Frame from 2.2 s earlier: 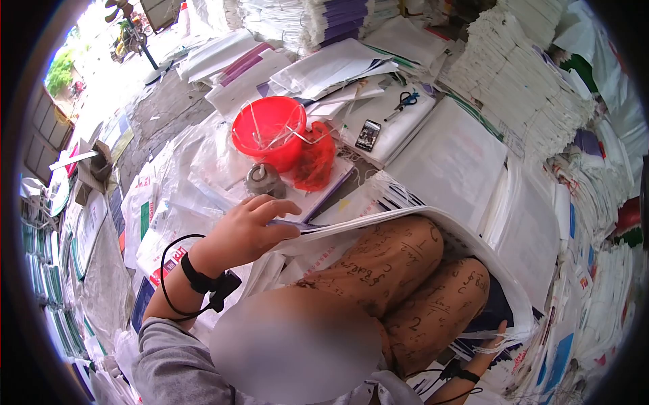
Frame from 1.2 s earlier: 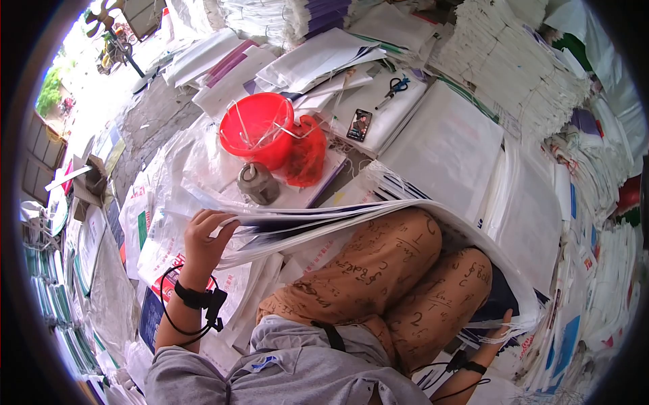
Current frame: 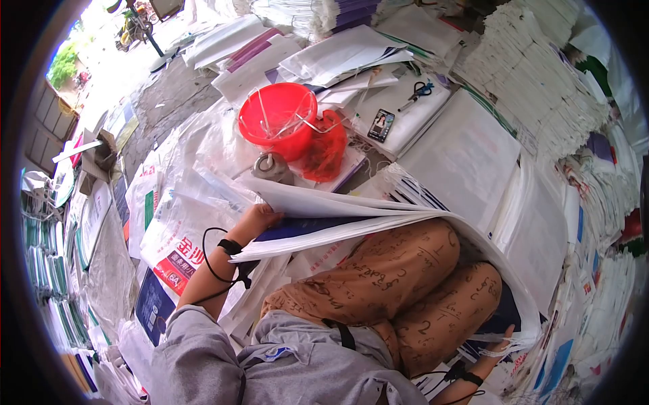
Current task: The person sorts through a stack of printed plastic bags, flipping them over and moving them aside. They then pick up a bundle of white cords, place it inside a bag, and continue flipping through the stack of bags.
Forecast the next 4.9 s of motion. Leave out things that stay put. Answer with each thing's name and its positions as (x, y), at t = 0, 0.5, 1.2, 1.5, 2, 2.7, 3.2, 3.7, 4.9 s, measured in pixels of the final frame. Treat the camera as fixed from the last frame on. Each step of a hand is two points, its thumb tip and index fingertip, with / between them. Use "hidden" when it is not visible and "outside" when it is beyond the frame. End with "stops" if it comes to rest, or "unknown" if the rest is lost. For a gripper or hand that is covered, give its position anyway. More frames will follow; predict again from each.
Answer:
bundle of white and navy printed flour bags: (406, 216) (409, 219) (418, 214) (419, 209) (428, 209) (455, 215) (462, 222) (466, 215) (504, 270)
bunch of white cords: (515, 342) (514, 344) (511, 345) (512, 345) (511, 346) (505, 348) (505, 351) (501, 336) (504, 335)
left hand: (282, 217)/(283, 216) (285, 225)/(288, 221) (278, 227)/(280, 216) (295, 211)/(300, 188) (294, 195)/(304, 177) (317, 233)/(331, 205) (350, 190)/(347, 179) (330, 228)/(323, 220) (510, 330)/(517, 324)
right hand: (513, 327)/(512, 319) (515, 330)/(513, 322) (511, 333)/(510, 326) (511, 332)/(509, 325) (513, 331)/(511, 322) (512, 332)/(512, 325) (514, 333)/(513, 327) (507, 325)/(507, 320) (496, 320)/(519, 311)

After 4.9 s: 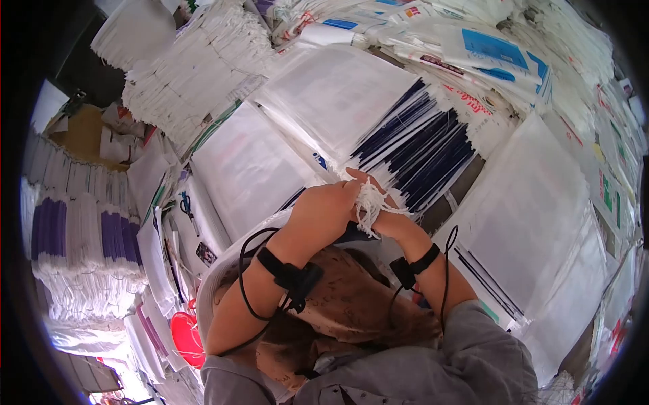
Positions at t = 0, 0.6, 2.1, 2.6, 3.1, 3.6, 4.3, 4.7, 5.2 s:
bundle of white and navy printed flour bags: (264, 233) (258, 236) (274, 237) (255, 261) (253, 254) (196, 194) (228, 159) (245, 167) (241, 169)
left hand: (351, 208)/(346, 197) (345, 214)/(335, 195) (213, 294)/(207, 290) (210, 364)/(204, 363) (205, 354)/(203, 353) (100, 278)/(94, 274) (168, 103)/(169, 101) (230, 192)/(227, 184) (249, 232)/(240, 217)
right hand: (350, 213)/(348, 175) (353, 209)/(351, 190) (370, 220)/(371, 202) (365, 207)/(370, 183) (358, 209)/(364, 182) (264, 127)/(280, 120) (277, 170)/(279, 176) (282, 180)/(283, 186) (272, 178)/(273, 183)

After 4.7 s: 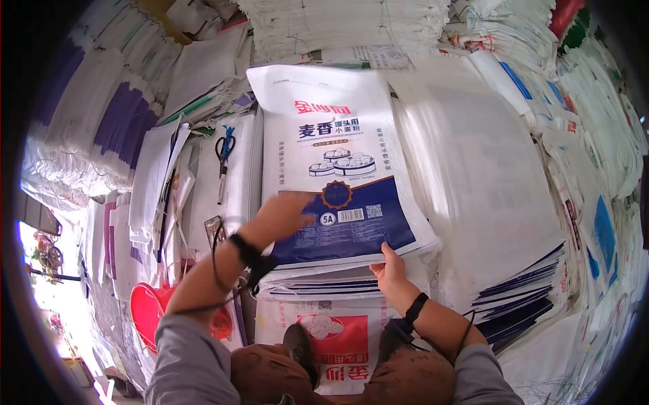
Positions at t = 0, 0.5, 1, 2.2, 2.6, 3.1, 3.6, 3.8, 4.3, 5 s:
bundle of white and navy printed flour bags: (337, 165) (333, 170) (334, 173) (334, 187) (338, 182) stops
batch of white bags with navy edges: (482, 172) (482, 172) (482, 172) (482, 172) (482, 172) (482, 172) (482, 172) (482, 172) (518, 198) (521, 206)
left hand: (313, 220)/(313, 200) (301, 277)/(302, 254) (290, 268)/(293, 257) (286, 287)/(282, 277) (264, 280)/(259, 278) (279, 267)/(275, 257) (482, 291)/(483, 275) (492, 290)/(495, 278) (498, 275)/(499, 266) (505, 279)/(508, 268)
right hand: (384, 242)/(379, 246) (380, 241)/(375, 244) (391, 238)/(388, 240) (423, 262)/(423, 257) (420, 264)/(418, 264) (479, 275)/(479, 269) (522, 262)/(522, 252) (511, 273)/(512, 264) (530, 276)/(536, 265) (523, 284)/(529, 272)

